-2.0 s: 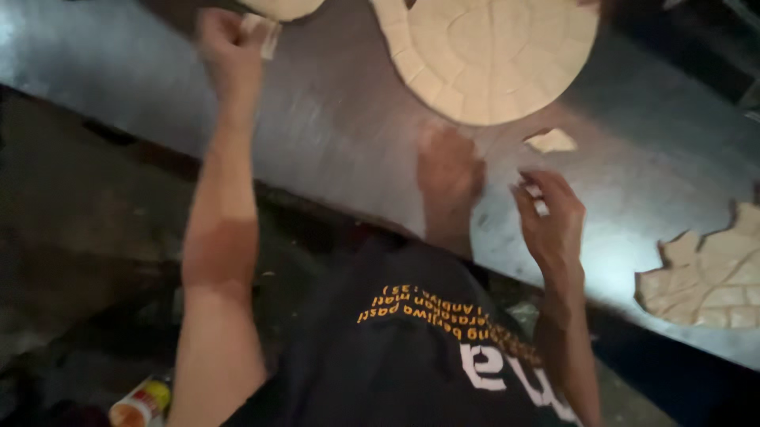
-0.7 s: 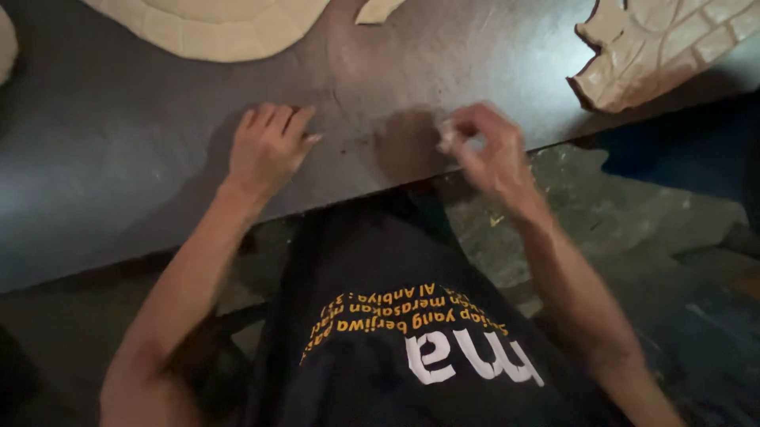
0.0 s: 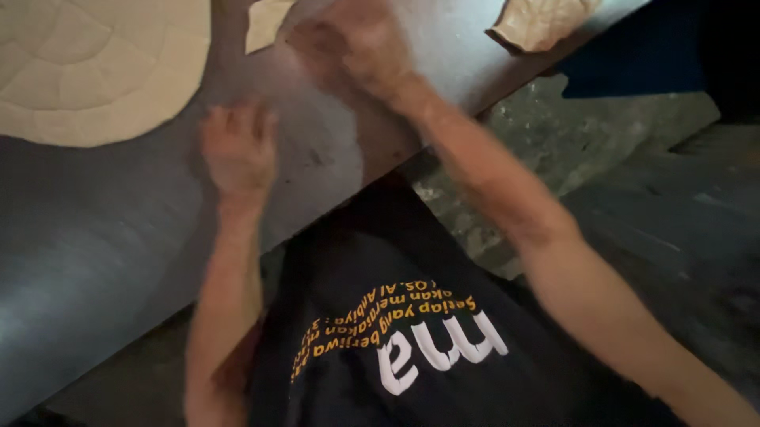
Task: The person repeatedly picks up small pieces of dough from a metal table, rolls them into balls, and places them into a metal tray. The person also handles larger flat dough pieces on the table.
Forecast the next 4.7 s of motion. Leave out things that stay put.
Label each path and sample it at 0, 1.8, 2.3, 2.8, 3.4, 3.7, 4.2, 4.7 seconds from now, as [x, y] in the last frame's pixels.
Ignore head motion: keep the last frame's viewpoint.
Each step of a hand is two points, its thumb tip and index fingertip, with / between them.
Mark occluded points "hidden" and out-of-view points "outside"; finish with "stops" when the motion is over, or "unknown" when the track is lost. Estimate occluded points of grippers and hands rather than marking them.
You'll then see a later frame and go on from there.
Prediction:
small pointed dough piece: hidden [514, 36] [514, 36] [514, 36] [505, 60] [336, 52] [335, 132] [334, 203]
left hand: [275, 120]/[259, 110] [270, 133]/[231, 106] [282, 111]/[259, 79] [430, 63]/[429, 35] [496, 101]/[484, 87] [342, 59]/[332, 36] [265, 35]/[297, 51] [270, 74]/[251, 58]

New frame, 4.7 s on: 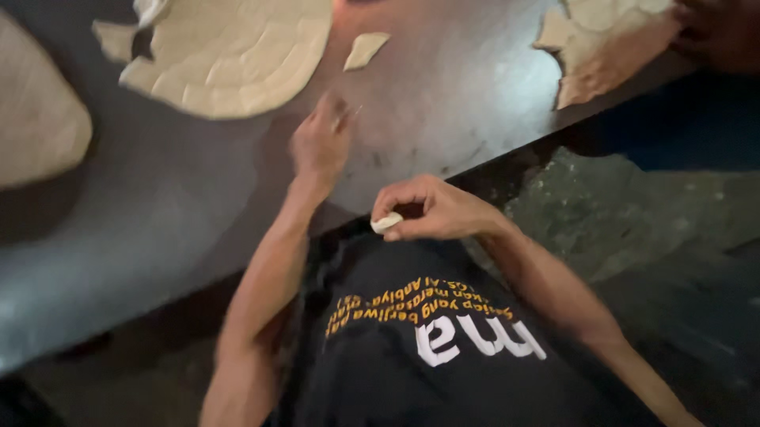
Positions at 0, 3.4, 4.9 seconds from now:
left hand: [351, 118]/[339, 106] [484, 99]/[490, 69] [329, 94]/[319, 100]
right hand: [401, 232]/[394, 224] [666, 33]/[683, 17] [415, 175]/[400, 164]

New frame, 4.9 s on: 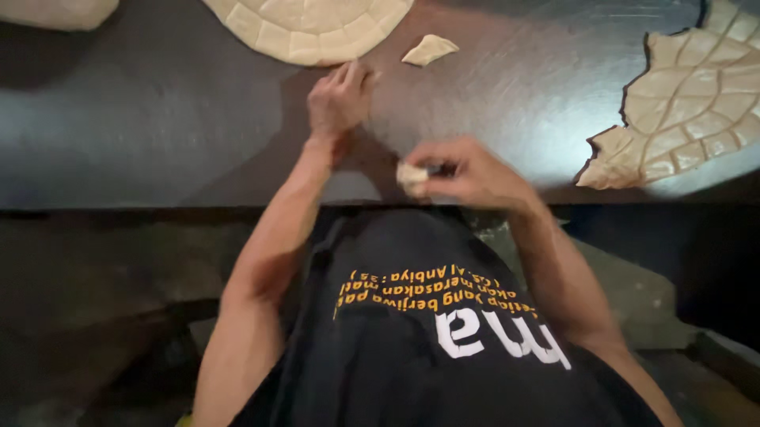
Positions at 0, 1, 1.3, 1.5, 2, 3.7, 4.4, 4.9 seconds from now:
left hand: [380, 73]/[369, 75] [399, 126]/[415, 104] [397, 153]/[412, 136] [385, 128]/[396, 112] [397, 126]/[405, 114] unknown
right hand: [431, 178]/[422, 164] [475, 150]/[487, 148] [465, 139]/[466, 135] [488, 105]/[490, 103] [502, 96]/[507, 100] unknown

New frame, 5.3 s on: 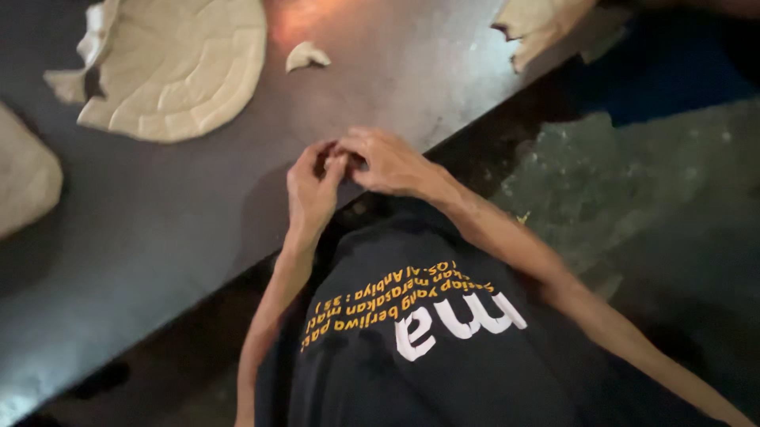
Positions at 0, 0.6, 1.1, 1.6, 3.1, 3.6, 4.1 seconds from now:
left hand: [338, 154]/[330, 136] [305, 75]/[314, 75] [304, 129]/[291, 103] [289, 127]/[285, 99] [294, 146]/[289, 136] unknown
right hand: [353, 168]/[347, 153] [342, 118]/[327, 92] [426, 107]/[439, 96] [397, 63]/[396, 57] [445, 79]/[443, 61] unknown

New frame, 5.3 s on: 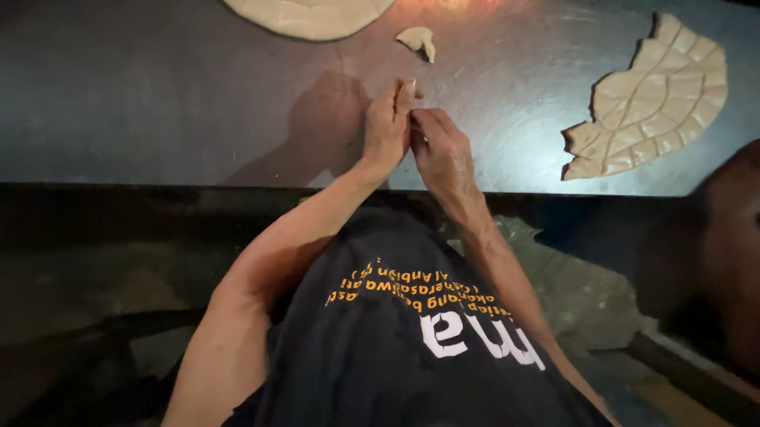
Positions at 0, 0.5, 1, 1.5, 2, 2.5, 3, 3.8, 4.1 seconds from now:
wedge-shaped dough scrap: [416, 40] [416, 40] [413, 38] [474, 88] [408, 165] hidden hidden hidden hidden
small dough bit: [412, 88] [443, 77] hidden hidden hidden hidden hidden hidden hidden
tiny crumpled dough scrap: hidden hidden hidden hidden [443, 55] [451, 65] [435, 101] [444, 125] [444, 125]
left hand: [406, 81]/[412, 89] [363, 79]/[352, 76] [400, 58]/[414, 46] [404, 64]/[402, 26] [434, 75]/[438, 41] [371, 116]/[381, 99] [373, 139]/[379, 128] [365, 107]/[364, 93] [325, 150]/[326, 131]
right hand: [416, 131]/[413, 111] [447, 92]/[448, 79] [420, 71]/[416, 61] [460, 113]/[469, 101] [411, 165]/[416, 152] [414, 107]/[411, 105] [448, 108]/[450, 103] [461, 93]/[467, 87] [492, 153]/[496, 132]

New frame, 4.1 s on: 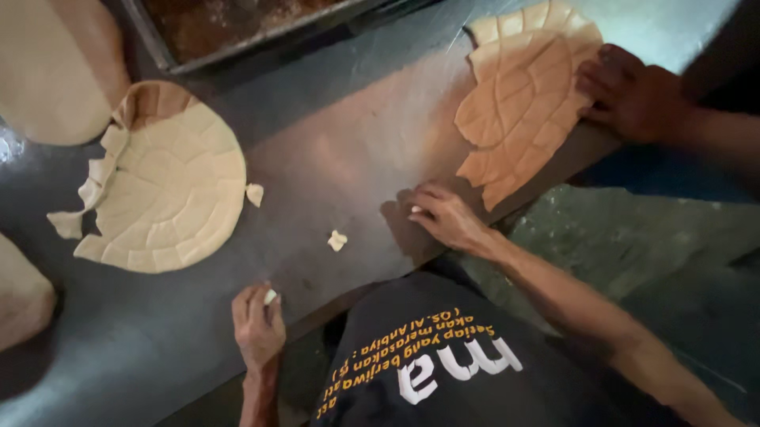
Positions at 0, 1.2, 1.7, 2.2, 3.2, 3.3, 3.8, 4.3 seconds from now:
small folded dough piece: hidden hidden hidden hidden [333, 271] [357, 301] hidden hidden
left hand: [277, 292]/[267, 280] [305, 245]/[285, 232] unknown
right hand: [411, 214]/[403, 197] outside [482, 146]/[487, 131] [390, 207]/[389, 192] [332, 283]/[323, 278] [361, 301]/[353, 296] [385, 178]/[388, 175] [394, 188]/[394, 182]

